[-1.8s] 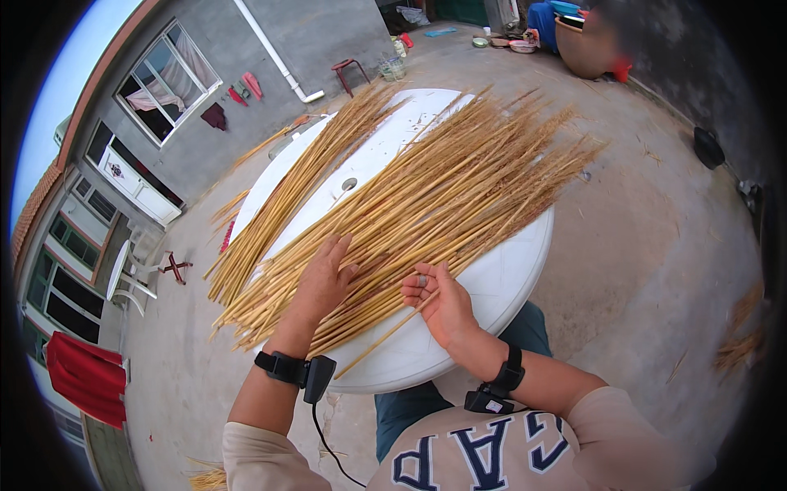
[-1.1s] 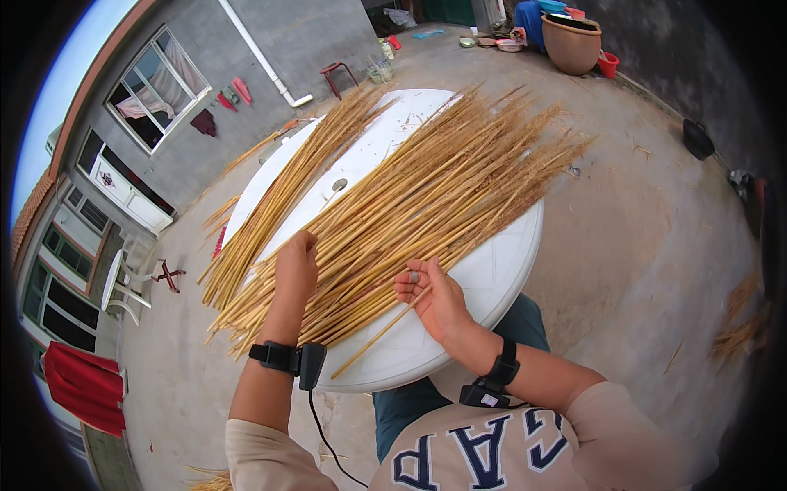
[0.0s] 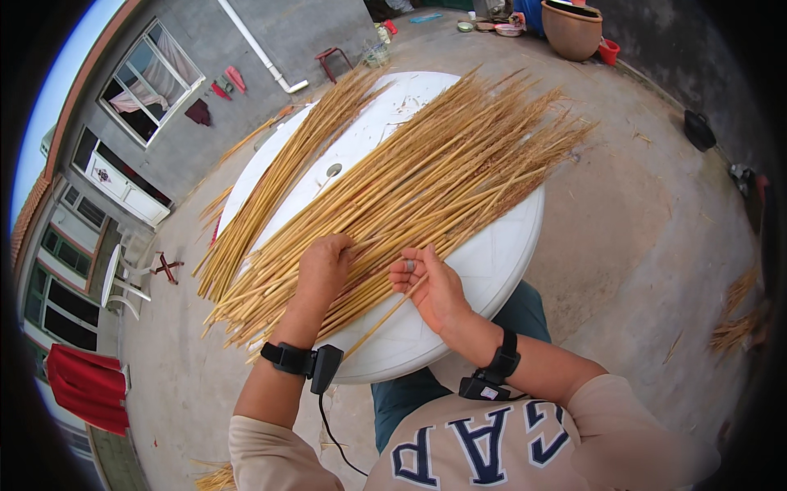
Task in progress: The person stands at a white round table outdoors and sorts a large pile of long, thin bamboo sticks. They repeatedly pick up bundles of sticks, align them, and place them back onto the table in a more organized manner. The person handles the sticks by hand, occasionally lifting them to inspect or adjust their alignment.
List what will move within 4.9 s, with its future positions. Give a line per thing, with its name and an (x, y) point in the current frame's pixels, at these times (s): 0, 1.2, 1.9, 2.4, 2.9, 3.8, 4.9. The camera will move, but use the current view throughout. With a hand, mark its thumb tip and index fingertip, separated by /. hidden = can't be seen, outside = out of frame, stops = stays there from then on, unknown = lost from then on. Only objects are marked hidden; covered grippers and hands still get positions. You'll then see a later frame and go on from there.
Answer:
left hand: (350, 254)/(350, 246) (367, 251)/(364, 250) (369, 255)/(365, 251) (385, 271)/(386, 266) (360, 268)/(370, 258) (344, 242)/(341, 234) (369, 263)/(368, 256)

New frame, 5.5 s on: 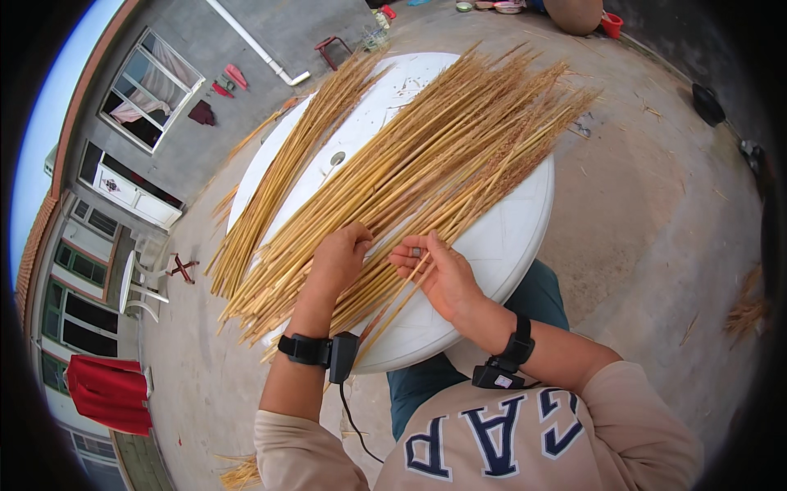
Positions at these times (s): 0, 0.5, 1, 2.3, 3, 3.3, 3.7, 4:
single bamboo stick: hidden hidden hidden hidden hidden (412, 215) (384, 193) (374, 188)
left hand: (364, 237)/(365, 235) (377, 237)/(375, 231) (359, 231)/(355, 228) (370, 231)/(364, 227) (352, 221)/(348, 219) (393, 269)/(388, 265) (375, 263)/(365, 247) (360, 272)/(355, 247)

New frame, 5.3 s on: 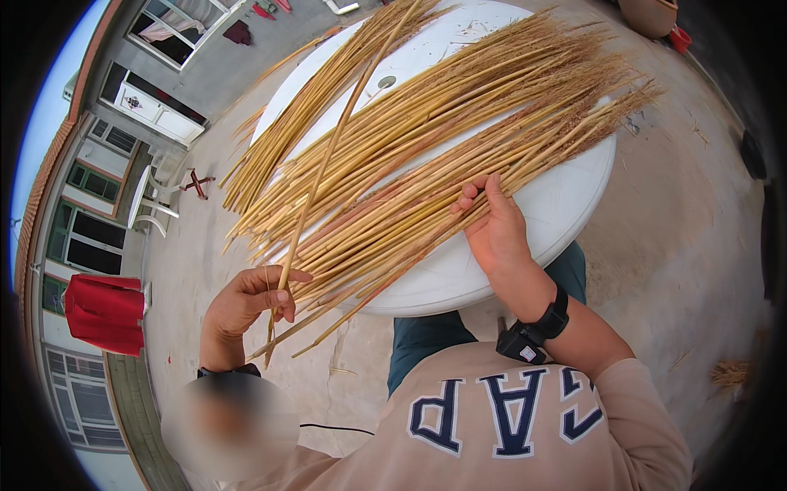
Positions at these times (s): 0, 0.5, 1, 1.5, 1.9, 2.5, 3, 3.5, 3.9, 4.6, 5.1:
small bundle of bamboo sticks: (492, 196) (486, 201) (499, 188) (499, 187) (498, 187) (501, 187) (503, 185) (492, 189) (495, 186) (500, 184) (502, 186)
large pile of bamboo sticks: (430, 153) (430, 153) (430, 153) (429, 136) (432, 139) (439, 142) (446, 131) (438, 133) stops
single bamboo stick: (334, 141) (366, 185) hidden hidden hidden hidden hidden hidden hidden hidden hidden
left hand: (290, 297)/(304, 283) (254, 288)/(258, 269) (365, 186)/(365, 161) (414, 236)/(419, 188) (393, 172)/(392, 166) (396, 174)/(395, 172) (389, 154)/(383, 152) (436, 189)/(430, 176) (383, 190)/(386, 170) (378, 188)/(385, 174) (372, 166)/(372, 159)

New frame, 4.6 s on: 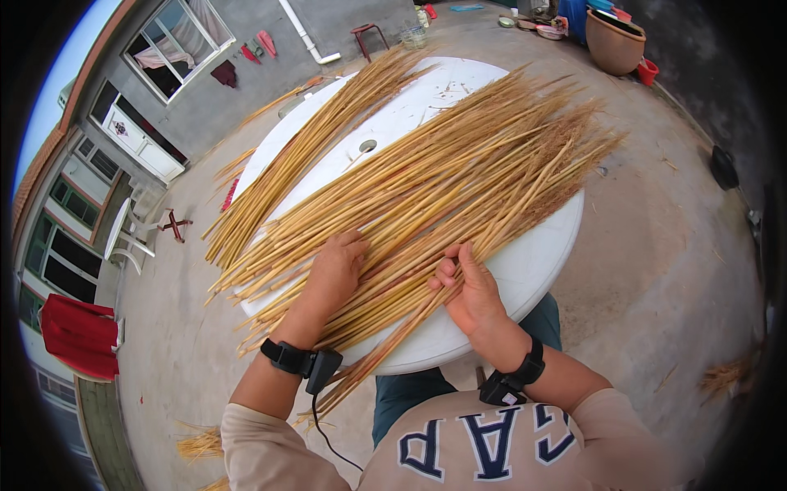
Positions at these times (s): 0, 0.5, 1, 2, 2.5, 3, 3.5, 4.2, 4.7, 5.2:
large pile of bamboo sticks: (416, 203) (416, 203) (414, 203) (416, 205) (416, 204) (416, 205) (418, 206) (419, 206) (420, 206) (434, 203)
left hand: (359, 255)/(365, 241) (352, 232)/(351, 225) (355, 216)/(353, 205) (357, 218)/(358, 206) (358, 213)/(361, 211) (362, 208)/(369, 201) (368, 205)/(367, 200) (353, 196)/(353, 190) (350, 199)/(350, 195) (356, 195)/(355, 189)

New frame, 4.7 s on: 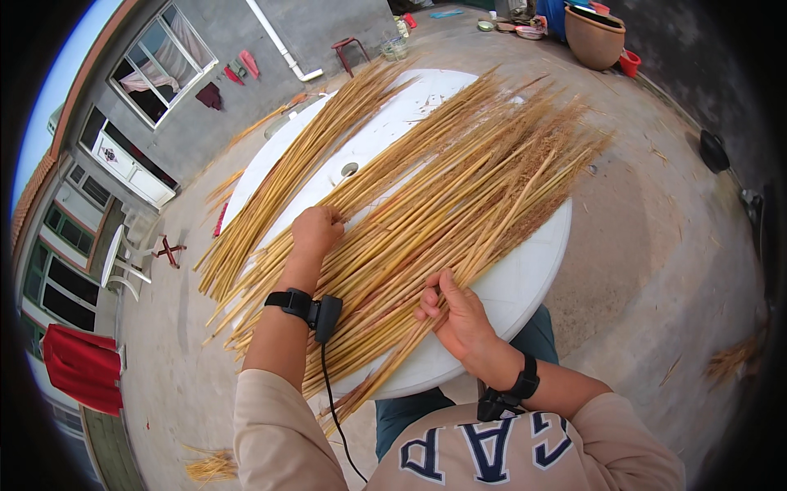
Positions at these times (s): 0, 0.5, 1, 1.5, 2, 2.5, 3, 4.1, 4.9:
small bundle of bamboo sticks: (459, 277) (462, 274) (460, 279) (456, 282) (455, 281) (442, 284) (535, 230) (442, 181) (337, 222)
large pile of bamboo sticks: (406, 228) (384, 254) stops
left hand: (336, 225)/(336, 220) (340, 224)/(338, 218) (401, 272)/(398, 265) (432, 260)/(429, 257) (415, 222)/(404, 199) (355, 419)/(322, 394) (399, 378)/(392, 355) (435, 377)/(376, 326) (436, 364)/(387, 312)
right hand: (452, 270)/(433, 284) (448, 267)/(428, 272) (442, 270)/(422, 270) (441, 268)/(418, 273) (449, 261)/(429, 269) (482, 233)/(463, 242) (667, 78)/(647, 87) outside (294, 253)/(300, 215)

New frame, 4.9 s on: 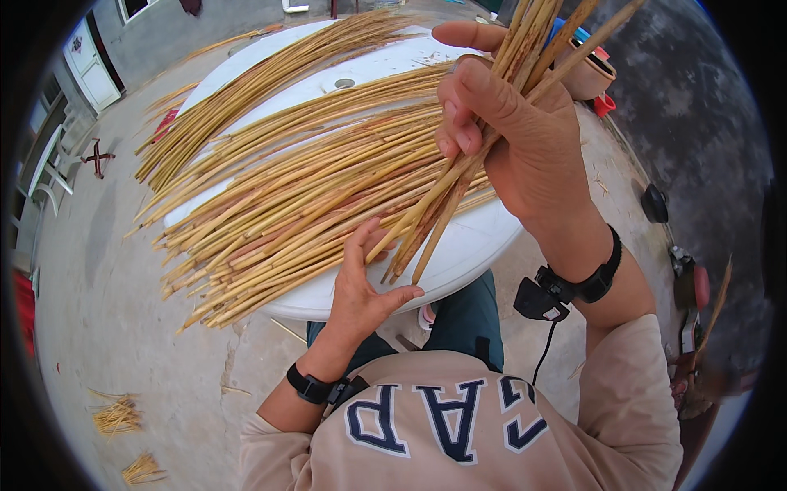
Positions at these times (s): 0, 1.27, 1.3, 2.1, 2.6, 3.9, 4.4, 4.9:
small bundle of bamboo sticks: (523, 61) (416, 58) (418, 51) (458, 82) (430, 62) (281, 59) (275, 62) (275, 62)
left hand: (424, 290)/(381, 222) (424, 295)/(403, 234) (427, 297)/(405, 235) (421, 270)/(409, 254) (399, 258)/(394, 254) (185, 140)/(176, 132) (171, 146)/(167, 131) (223, 154)/(225, 124)
right hand: (465, 62)/(436, 48) (365, 180)/(355, 141) (370, 178)/(358, 143) (433, 149)/(412, 147) (423, 161)/(398, 151) (390, 280)/(376, 231) (393, 279)/(379, 229) (386, 270)/(374, 226)

